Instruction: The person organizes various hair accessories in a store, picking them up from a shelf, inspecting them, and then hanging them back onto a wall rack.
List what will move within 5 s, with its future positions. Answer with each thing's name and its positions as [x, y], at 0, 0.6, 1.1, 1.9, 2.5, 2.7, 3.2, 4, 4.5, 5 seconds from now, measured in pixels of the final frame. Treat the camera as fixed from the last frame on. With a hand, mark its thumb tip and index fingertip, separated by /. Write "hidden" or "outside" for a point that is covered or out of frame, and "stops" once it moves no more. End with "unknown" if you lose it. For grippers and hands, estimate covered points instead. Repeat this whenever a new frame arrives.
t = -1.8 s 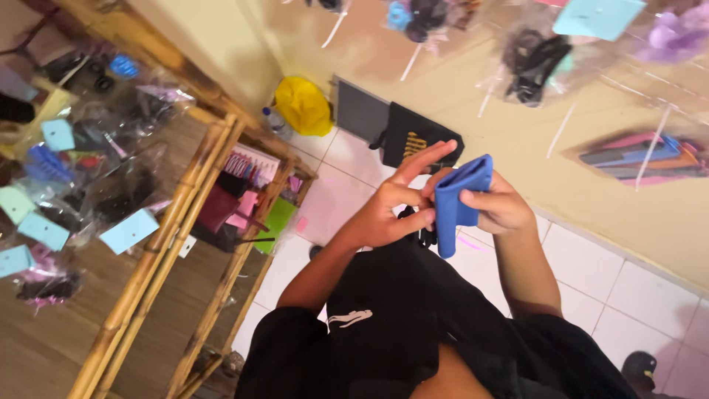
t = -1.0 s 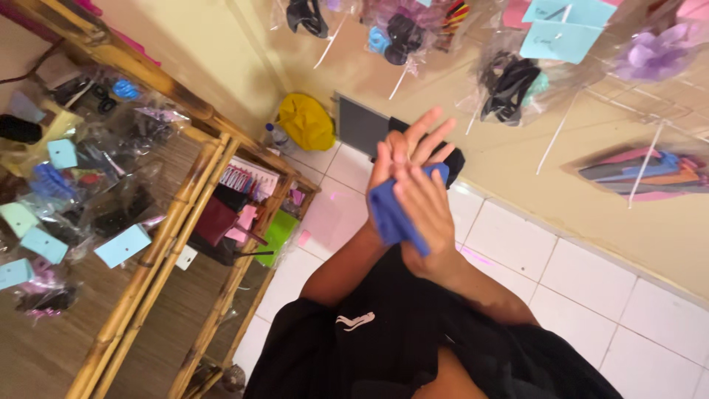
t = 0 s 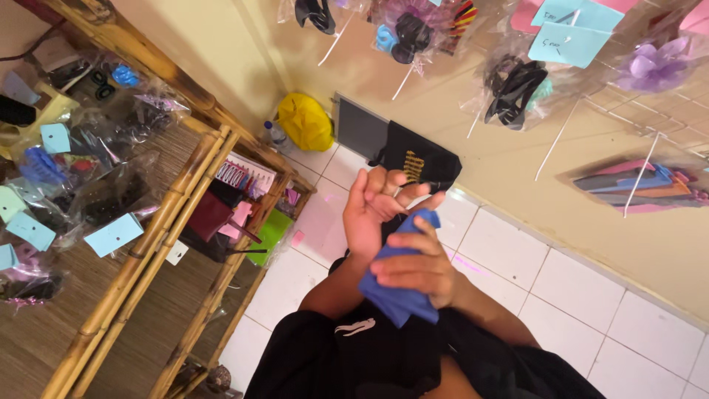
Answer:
folded blue cloth: [401, 277] [455, 293] [444, 252] [573, 270] [551, 270] [531, 271] [506, 345] [563, 316] [544, 308] [575, 320]
black hair claw clip: [392, 227] [404, 257] [433, 250] [490, 235] [543, 272] [520, 291] [517, 310] [512, 342] [534, 275] [559, 288]
left hand: [364, 170]/[374, 199] [364, 180]/[372, 209] [421, 163]/[467, 154] [481, 164]/[494, 204] [511, 280]/[567, 221] [520, 256]/[558, 232] [481, 236]/[531, 232] [510, 356]/[549, 326] [519, 259]/[499, 193] [569, 249]/[604, 244]
right hand: [393, 279]/[383, 268] [436, 304]/[430, 282] [426, 251]/[435, 229] [568, 250]/[583, 236] [482, 288]/[556, 246] [538, 276]/[525, 241] [491, 345]/[493, 320] [559, 316]/[517, 312] [552, 291]/[568, 275] [556, 291]/[573, 291]

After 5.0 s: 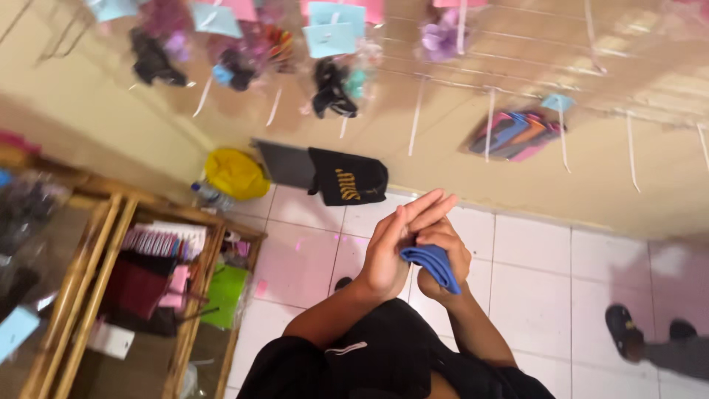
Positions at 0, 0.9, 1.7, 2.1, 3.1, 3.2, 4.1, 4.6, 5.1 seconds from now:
folded blue cloth: [433, 265] [418, 219] [458, 207] [370, 264] [494, 248] [494, 226] outside outside [528, 39]
black hair claw clip: [408, 241] hidden [428, 238] [349, 267] [441, 267] [445, 263] [486, 18] outside [456, 19]
left hand: [396, 203]/[435, 189] [364, 165]/[369, 116] [433, 179]/[450, 142] [328, 187]/[385, 192] [474, 196]/[463, 237] [466, 177]/[456, 217] outside outside [455, 22]/outside
right hand: [412, 245]/[423, 240] [403, 232]/[404, 210] [455, 210]/[442, 175] [354, 259]/[352, 241] [499, 237]/[472, 244] [503, 209]/[478, 223] outside outside [528, 20]/[518, 9]

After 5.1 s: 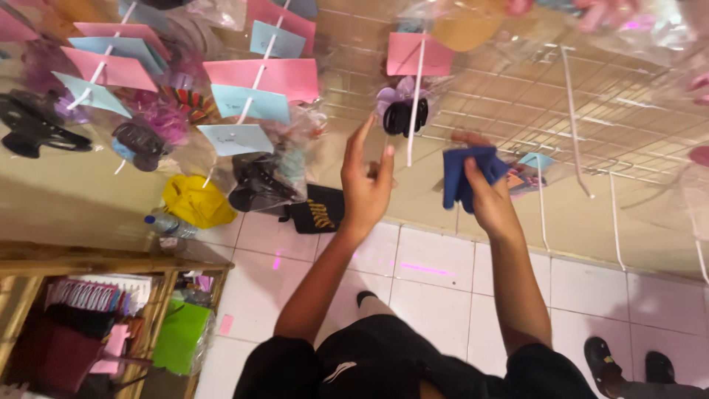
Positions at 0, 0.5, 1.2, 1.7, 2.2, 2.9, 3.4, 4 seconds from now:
folded blue cloth: [471, 175] [305, 305] outside outside outside outside outside outside
left hand: [389, 152]/[372, 121] [278, 329]/[270, 319] outside outside outside outside outside outside
right hand: [469, 158]/[463, 137] [306, 288]/[304, 284] outside outside outside outside outside outside

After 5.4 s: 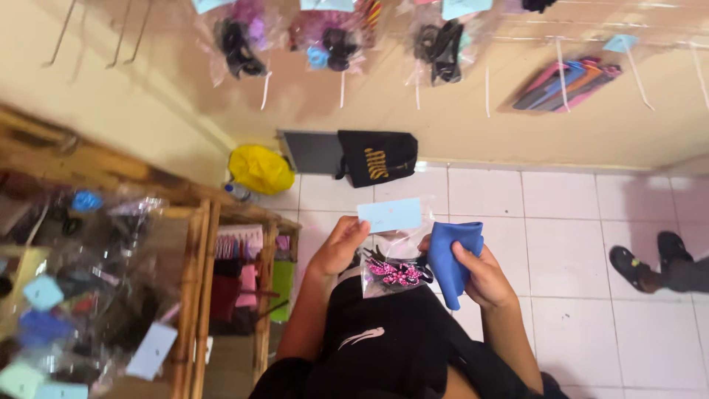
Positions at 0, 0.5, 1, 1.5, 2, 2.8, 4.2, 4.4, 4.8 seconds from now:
folded blue cloth: [454, 256] [490, 205] [523, 129] [601, 151] [547, 168] [526, 168] [500, 171] [478, 184] [511, 206]
clear packet of pink polka-dot bow clips with blue card: [394, 255] [443, 196] [499, 173] [551, 191] [533, 176] [503, 151] [477, 194] [471, 152] [484, 182]
left hand: [371, 221]/[391, 222] [430, 159]/[453, 166] [488, 144]/[504, 140] [528, 178]/[522, 161] [465, 190]/[486, 178] [486, 197]/[484, 169] [445, 164]/[470, 159] [434, 165]/[467, 158] [442, 146]/[487, 142]
right hand: [457, 244]/[434, 238] [495, 190]/[479, 185] [517, 162]/[522, 112] [598, 174]/[613, 123] [537, 189]/[552, 140] [512, 187]/[522, 134] [503, 186]/[498, 146] [474, 204]/[471, 163] [477, 226]/[486, 193]

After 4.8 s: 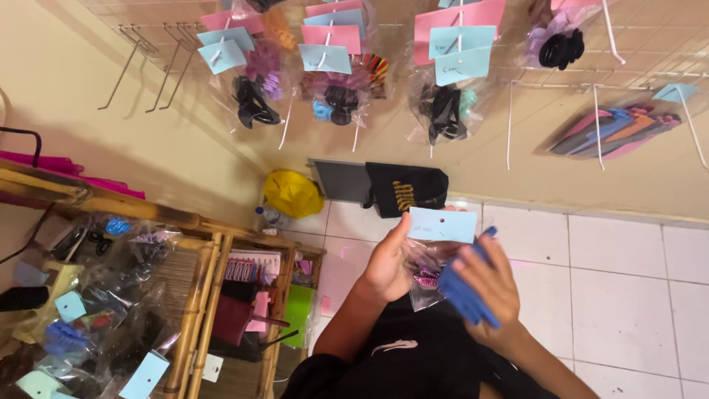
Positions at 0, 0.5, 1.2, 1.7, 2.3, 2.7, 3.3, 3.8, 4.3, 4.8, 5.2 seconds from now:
folded blue cloth: [470, 284] [435, 255] [450, 244] [441, 286] [495, 250] [466, 274] [468, 237] [487, 279] [525, 241] [477, 270] [519, 299]
clear packet of pink polka-dot bow clips with blue card: [433, 259] [438, 216] [437, 284] [435, 239] [461, 289] [452, 240] [446, 279] [474, 235] [443, 245] [477, 237] [483, 240]
left hand: [406, 213]/[453, 213] [399, 212]/[441, 211] [430, 235]/[455, 232] [403, 210]/[440, 200] [440, 250]/[472, 254] [428, 212]/[468, 228] [424, 232]/[456, 233] [448, 204]/[494, 213] [407, 211]/[445, 208] [446, 218]/[478, 232] [458, 196]/[501, 210]
right hand: [436, 298]/[443, 268] [433, 274]/[418, 233] [454, 265]/[442, 222] [431, 296]/[422, 278] [495, 251]/[489, 221] [464, 285]/[455, 250] [477, 244]/[475, 200] [487, 304]/[464, 275] [516, 252]/[508, 242] [473, 290]/[458, 248] [507, 313]/[500, 296]

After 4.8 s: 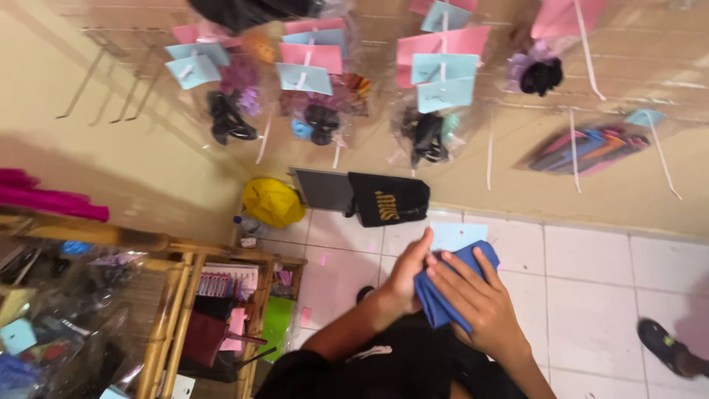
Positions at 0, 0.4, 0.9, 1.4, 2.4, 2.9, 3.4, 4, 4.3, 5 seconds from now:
folded blue cloth: [454, 285] [496, 312] [465, 251] [467, 318] [444, 297] [422, 240] [435, 314] [354, 351] [366, 343] [468, 312]
clear packet of pink polka-dot bow clips with blue card: [454, 246] [460, 252] [446, 267] [456, 250] [429, 243] [410, 210] [372, 295] [370, 361] [360, 334] [422, 314]
left hand: [423, 228]/[455, 241] [434, 207]/[477, 220] [438, 234]/[461, 241] [415, 209]/[464, 208] [386, 240]/[418, 213] [395, 243]/[419, 229] [337, 322]/[342, 289] [340, 363]/[346, 331] [326, 340]/[338, 315] [384, 331]/[393, 299]
right hand: [452, 304]/[436, 263] [485, 326]/[477, 309] [470, 252]/[474, 216] [458, 328]/[447, 315] [451, 285]/[433, 266] [427, 258]/[412, 218] [464, 326]/[422, 340] [366, 351]/[325, 341] [379, 355]/[336, 343] [460, 306]/[435, 294]

